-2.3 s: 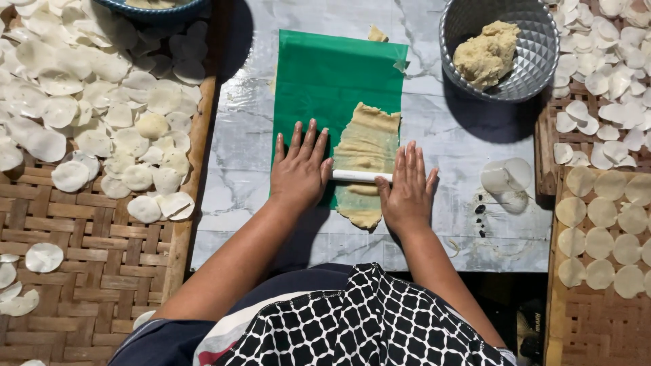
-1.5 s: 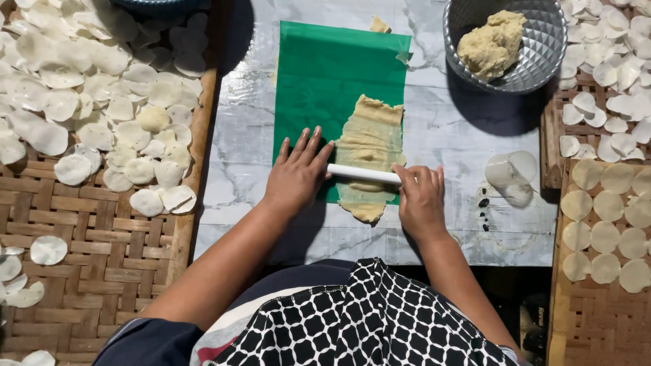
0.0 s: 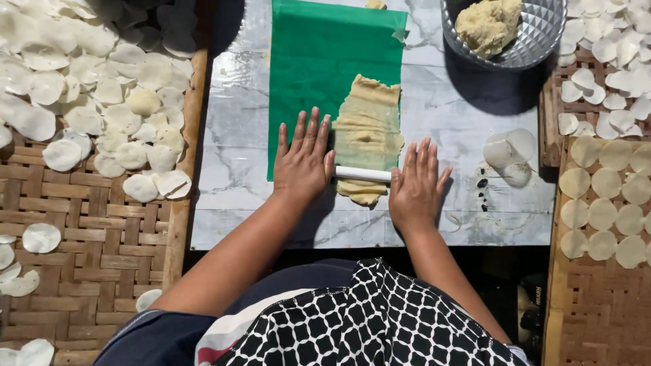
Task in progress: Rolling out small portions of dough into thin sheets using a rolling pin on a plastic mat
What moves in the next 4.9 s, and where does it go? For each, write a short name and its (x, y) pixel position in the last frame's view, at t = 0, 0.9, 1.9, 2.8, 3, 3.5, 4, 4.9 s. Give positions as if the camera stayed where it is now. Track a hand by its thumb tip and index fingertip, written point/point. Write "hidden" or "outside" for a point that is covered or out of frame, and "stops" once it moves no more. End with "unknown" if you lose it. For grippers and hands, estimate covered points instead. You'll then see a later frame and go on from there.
white rolling pin: (358, 174) (361, 154) (358, 159) (365, 167) (368, 185) (364, 196) (364, 140) (351, 145)
sheet of yellow dough: (367, 139) (367, 139) (364, 143) (368, 143) (370, 149) (371, 155) (372, 158) (363, 149)
left hand: (335, 153)/(326, 118) (334, 157)/(326, 122) (326, 149)/(318, 115) (336, 139)/(324, 102) (336, 171)/(327, 136) (326, 206)/(327, 181) (315, 151)/(323, 132) (332, 145)/(330, 108)
right hand: (394, 169)/(412, 143) (390, 172)/(413, 142) (394, 161)/(401, 134) (405, 150)/(427, 130) (404, 186)/(425, 159) (411, 210)/(408, 193) (413, 151)/(405, 132) (377, 159)/(382, 142)

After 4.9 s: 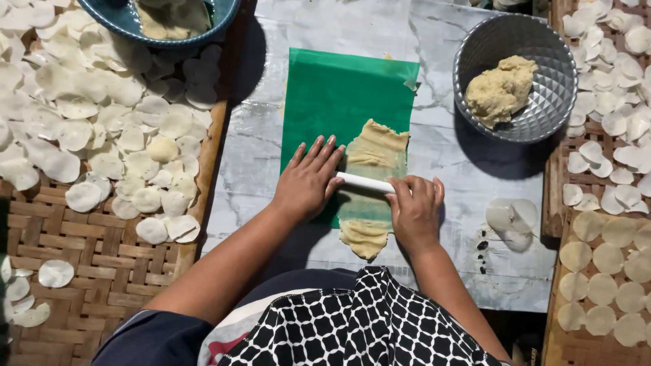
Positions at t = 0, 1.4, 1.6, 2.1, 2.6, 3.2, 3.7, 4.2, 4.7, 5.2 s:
white rolling pin: (360, 182) (357, 191) (363, 190) (357, 218) (355, 168) (363, 151) (370, 154) (379, 133) (374, 141) (368, 146)
left hand: (343, 181)/(342, 148) (335, 168)/(329, 136) (334, 165)/(322, 130) (330, 216)/(327, 183) (336, 177)/(335, 151) (348, 125)/(336, 94) (349, 147)/(343, 116) (357, 125)/(356, 91) (351, 141)/(351, 108) (347, 118)/(336, 86)
right hand: (384, 196)/(390, 180) (387, 189)/(407, 164) (401, 167)/(420, 144) (387, 223)/(396, 197) (404, 183)/(397, 166) (384, 146)/(413, 116) (407, 169)/(401, 152) (395, 149)/(420, 116) (387, 161)/(417, 129) (395, 129)/(426, 106)

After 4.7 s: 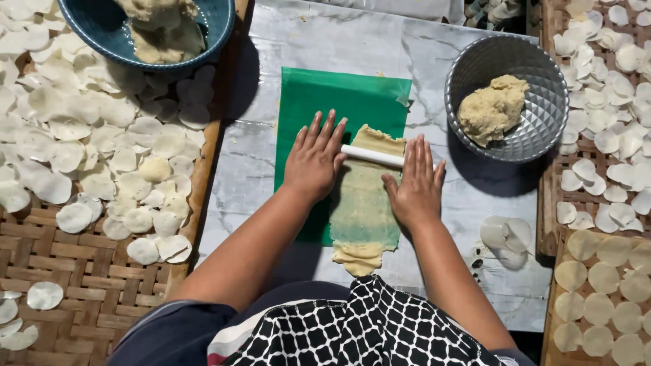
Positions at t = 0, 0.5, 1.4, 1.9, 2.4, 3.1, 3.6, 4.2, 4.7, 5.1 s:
white rolling pin: (368, 155) (362, 160) (360, 185) (365, 172) (365, 184) (365, 194) (357, 222) (369, 142) (368, 137) (366, 151)
left hand: (345, 156)/(344, 122) (339, 132)/(329, 100) (338, 165)/(328, 131) (339, 144)/(330, 114) (334, 165)/(320, 132) (339, 176)/(327, 144) (325, 220)/(332, 197) (348, 136)/(346, 108) (354, 125)/(348, 96) (346, 146)/(344, 112)
right hand: (382, 175)/(412, 142) (390, 142)/(420, 118) (390, 184)/(414, 158) (394, 152)/(417, 129) (378, 188)/(407, 162) (405, 193)/(413, 173) (392, 232)/(391, 216) (394, 144)/(415, 119) (387, 133)/(418, 111) (377, 164)/(416, 131)

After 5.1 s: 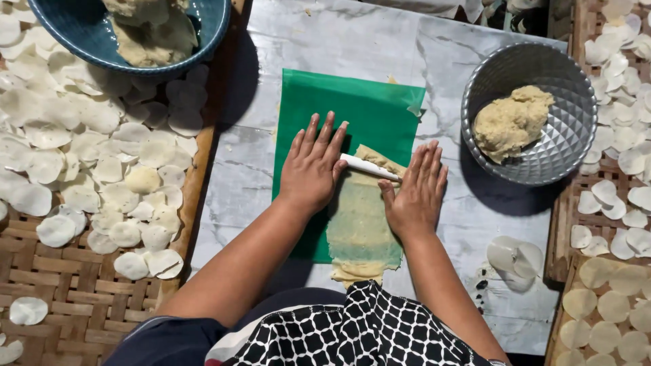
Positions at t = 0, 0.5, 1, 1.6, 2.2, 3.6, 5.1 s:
white rolling pin: (366, 167) (372, 151) (363, 147) (359, 166) (365, 157) (363, 197) (351, 242)
sheet of yellow dough: (364, 213) (368, 211) (369, 214) (366, 219) (370, 217) (369, 208) (367, 197)
left hand: (346, 162)/(345, 125) (350, 120)/(340, 82) (353, 154)/(359, 137) (350, 175)/(356, 141) (352, 155)/(355, 149) (346, 167)/(336, 131) (358, 297)/(365, 282)
right hand: (377, 181)/(421, 148) (413, 151)/(434, 126) (417, 168)/(416, 139) (396, 191)/(419, 159) (407, 179)/(416, 170) (399, 175)/(421, 152) (401, 268)/(396, 256)

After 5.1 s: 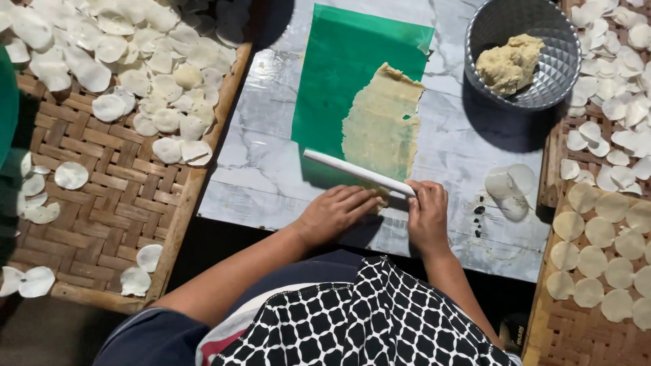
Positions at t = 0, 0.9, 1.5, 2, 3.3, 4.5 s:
white rolling pin: (364, 174) (421, 155) (418, 152) (347, 142) (354, 153) (347, 157)
small scrap of dough: (378, 199) (338, 149) (340, 148) (334, 150) (335, 148) (339, 152)
left hand: (372, 211)/(379, 198) (333, 146)/(330, 139) (335, 147)/(324, 142) (276, 124)/(275, 88) (317, 137)/(311, 107) (319, 125)/(316, 92)
right hand: (409, 199)/(406, 186) (431, 203)/(434, 190) (429, 201)/(433, 187) (395, 167)/(385, 149) (364, 174)/(387, 144) (370, 153)/(387, 129)

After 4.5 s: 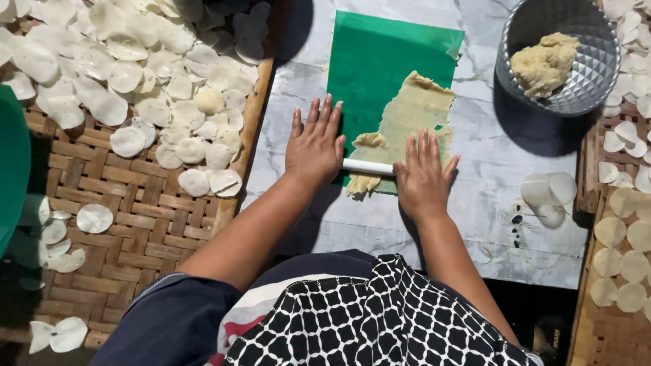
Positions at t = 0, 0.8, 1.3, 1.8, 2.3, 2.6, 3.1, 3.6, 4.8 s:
white rolling pin: (372, 168) (372, 175) (377, 148) (373, 153) (373, 159) (371, 159) (368, 198) (373, 153) (378, 153)
sheet of yellow dough: (412, 129) (407, 139) (403, 132) (402, 135) (400, 136) (391, 141) (399, 149) (397, 147) (397, 144)
left hand: (343, 138)/(339, 105) (344, 146)/(336, 114) (347, 114)/(344, 81) (346, 127)/(344, 92) (345, 137)/(338, 102) (346, 99)/(327, 64) (334, 190)/(331, 156) (335, 152)/(334, 116) (348, 153)/(337, 116)
right hand: (395, 163)/(411, 138) (392, 180)/(405, 152) (387, 156)/(400, 134) (388, 162)/(403, 134) (383, 168)/(408, 139) (404, 121)/(420, 100) (391, 207)/(402, 179) (393, 169)/(409, 138) (384, 178)/(412, 143)

